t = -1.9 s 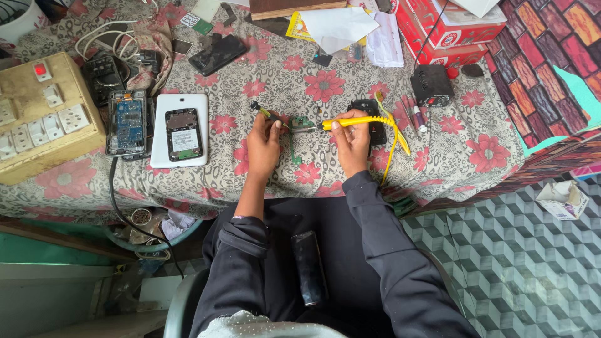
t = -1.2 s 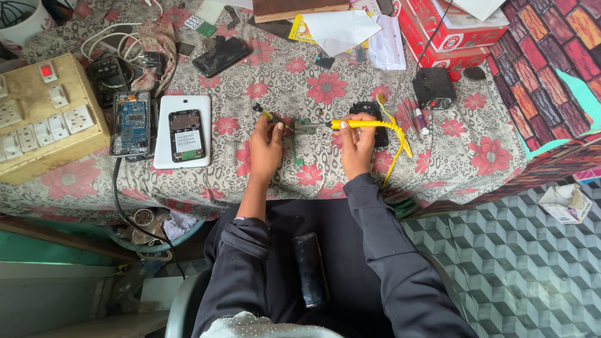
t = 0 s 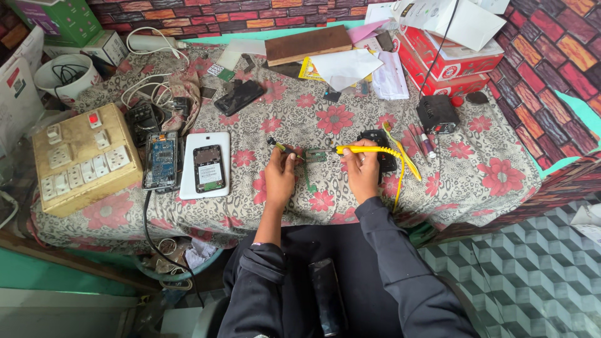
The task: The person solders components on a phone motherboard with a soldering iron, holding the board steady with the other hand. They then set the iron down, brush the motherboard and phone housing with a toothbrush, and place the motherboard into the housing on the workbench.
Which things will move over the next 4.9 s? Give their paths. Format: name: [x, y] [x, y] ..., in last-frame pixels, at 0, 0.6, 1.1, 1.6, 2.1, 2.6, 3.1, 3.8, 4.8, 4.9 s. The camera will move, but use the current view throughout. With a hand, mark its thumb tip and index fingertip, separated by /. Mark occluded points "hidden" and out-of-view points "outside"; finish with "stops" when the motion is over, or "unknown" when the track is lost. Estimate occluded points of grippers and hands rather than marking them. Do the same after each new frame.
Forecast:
right hand: [346, 149]/[355, 144] [334, 156]/[343, 149] [337, 155]/[346, 148] [339, 156]/[348, 150] [347, 152]/[356, 147] [348, 153]/[357, 148] [354, 153]/[364, 151] [354, 152]/[365, 149] [346, 157]/[354, 153] [348, 155]/[356, 151]

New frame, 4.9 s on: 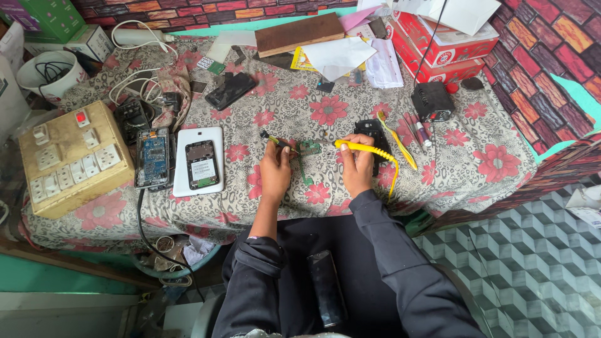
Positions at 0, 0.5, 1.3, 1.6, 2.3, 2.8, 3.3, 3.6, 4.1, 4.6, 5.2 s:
yellow soldering iron: [353, 146] [360, 146] [364, 148] [365, 149] [362, 150] [363, 150] [363, 149] [362, 149] [364, 150] [353, 154] [350, 154]
right hand: [344, 146]/[352, 142] [352, 144]/[362, 140] [356, 145]/[366, 141] [358, 147]/[367, 143] [356, 148]/[365, 143] [357, 148]/[366, 143] [357, 147]/[365, 142] [357, 149]/[365, 141] [359, 148]/[367, 141] [348, 152]/[355, 142] [346, 152]/[353, 142]

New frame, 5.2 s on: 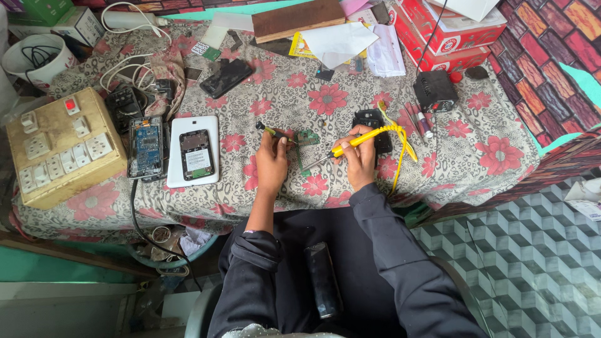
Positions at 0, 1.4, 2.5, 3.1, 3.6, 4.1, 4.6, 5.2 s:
yellow soldering iron: [349, 145] [354, 146] [355, 146] [355, 142] [358, 135] [357, 135] [355, 135] [360, 134]
right hand: [345, 142]/[353, 132] [352, 143]/[358, 132] [352, 142]/[358, 131] [354, 137]/[361, 131] [351, 132]/[358, 129] [349, 133]/[357, 129] [347, 134]/[355, 130] [352, 132]/[361, 129]

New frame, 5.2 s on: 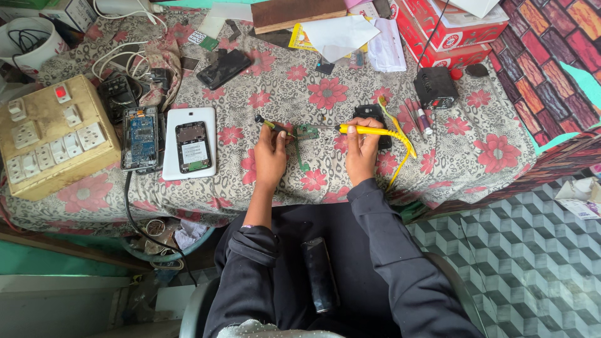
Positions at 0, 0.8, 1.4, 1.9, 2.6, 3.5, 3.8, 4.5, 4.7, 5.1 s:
yellow soldering iron: [359, 130] [357, 129] [360, 131] [359, 130] [349, 128] [349, 130] [351, 131] [344, 132] stops
right hand: [351, 127]/[360, 124] [347, 126]/[356, 123] [353, 128]/[359, 126] [351, 128]/[359, 126] [339, 130]/[347, 123] [339, 131]/[346, 126] [341, 131]/[348, 127] [332, 135]/[341, 127] stops

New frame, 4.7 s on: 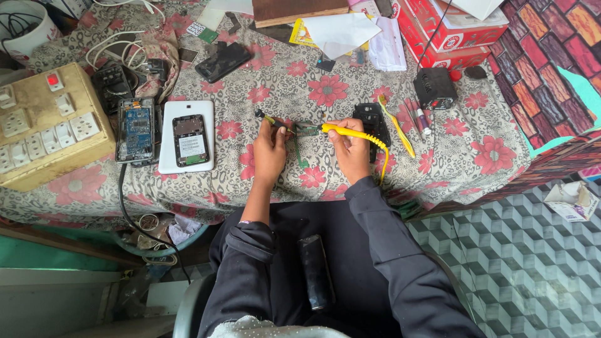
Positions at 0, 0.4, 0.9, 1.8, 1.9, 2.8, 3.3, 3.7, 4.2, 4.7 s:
right hand: [331, 132]/[339, 126] [332, 131]/[339, 126] [330, 132]/[338, 126] [342, 132]/[349, 130] [340, 133]/[347, 130] [344, 131]/[351, 129] [346, 131]/[354, 129] [345, 130]/[353, 128] [340, 131]/[348, 128] [345, 129]/[354, 128]

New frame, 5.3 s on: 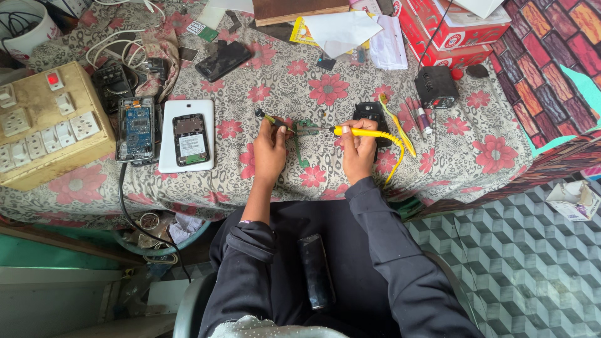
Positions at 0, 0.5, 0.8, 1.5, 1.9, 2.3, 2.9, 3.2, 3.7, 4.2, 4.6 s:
yellow soldering iron: [354, 131] [352, 132] [354, 130] [351, 131] [350, 131] [349, 130] [347, 130] [345, 130] [340, 129] [340, 130] [348, 129]
right hand: [345, 128]/[355, 127] [344, 128]/[354, 127] [346, 128]/[356, 126] [343, 129]/[351, 127] [341, 129]/[350, 127] [341, 129]/[349, 127] [337, 129]/[347, 127] [335, 129]/[345, 127] [329, 131]/[339, 126] [329, 131]/[339, 126] [340, 127]/[348, 126]

